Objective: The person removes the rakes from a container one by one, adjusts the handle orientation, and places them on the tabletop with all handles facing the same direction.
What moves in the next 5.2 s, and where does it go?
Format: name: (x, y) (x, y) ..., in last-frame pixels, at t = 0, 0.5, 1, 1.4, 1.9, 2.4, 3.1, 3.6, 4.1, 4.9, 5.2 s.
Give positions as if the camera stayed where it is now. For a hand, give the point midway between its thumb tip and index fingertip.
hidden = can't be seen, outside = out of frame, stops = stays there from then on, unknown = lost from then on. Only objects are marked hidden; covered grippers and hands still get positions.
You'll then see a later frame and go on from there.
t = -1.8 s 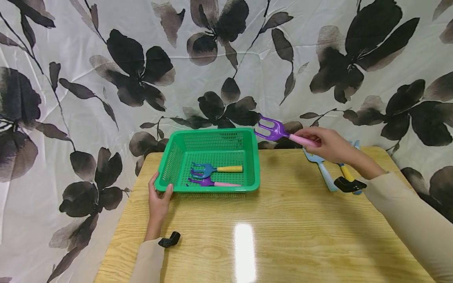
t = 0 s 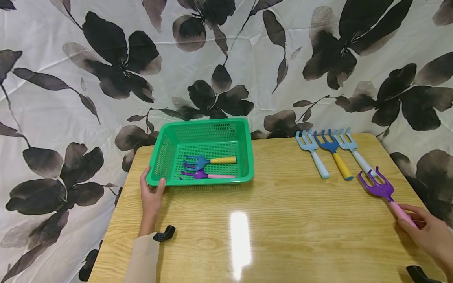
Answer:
right hand: (406, 211) (413, 214) (407, 215) (408, 214) (407, 208) (406, 189) (363, 148) (315, 127) (268, 120) (216, 138) (213, 146)

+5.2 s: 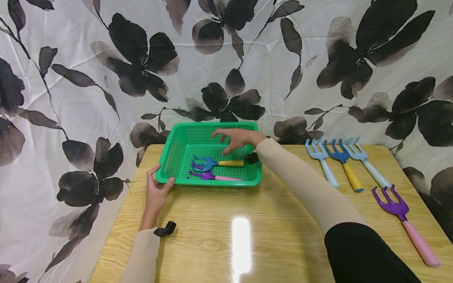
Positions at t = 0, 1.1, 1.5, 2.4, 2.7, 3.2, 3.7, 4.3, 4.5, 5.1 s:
blue claw rake with yellow handle: (218, 164) (218, 162) (217, 162) (220, 144) (230, 137) (256, 127) (296, 125) (351, 147) (364, 164) (382, 204)
right hand: (222, 147) (228, 164) (227, 164) (230, 147) (238, 140) (266, 131) (305, 129) (359, 154) (373, 170) (389, 211)

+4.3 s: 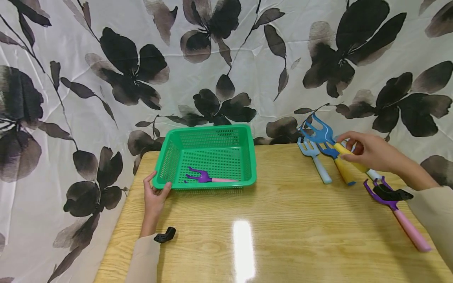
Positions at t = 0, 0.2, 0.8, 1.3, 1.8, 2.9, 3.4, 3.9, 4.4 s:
blue claw rake with yellow handle: (336, 145) (350, 161) (368, 197) (370, 212) (368, 214) stops
right hand: (345, 151) (359, 166) (376, 203) (376, 218) (377, 220) (376, 214) (364, 185) (324, 151) (279, 137)

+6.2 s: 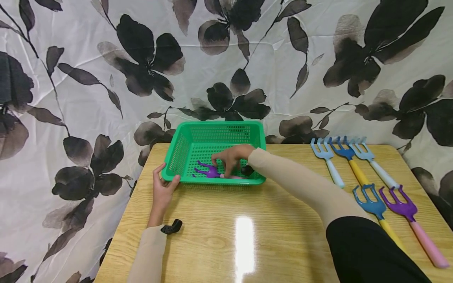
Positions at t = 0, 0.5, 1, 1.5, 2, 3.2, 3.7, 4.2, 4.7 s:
purple rake with pink handle: (220, 175) (221, 175) (220, 173) (216, 164) (222, 151) (307, 144) (346, 166) (359, 197) (356, 214)
right hand: (225, 173) (228, 176) (229, 175) (223, 166) (229, 153) (318, 149) (355, 170) (368, 202) (365, 219)

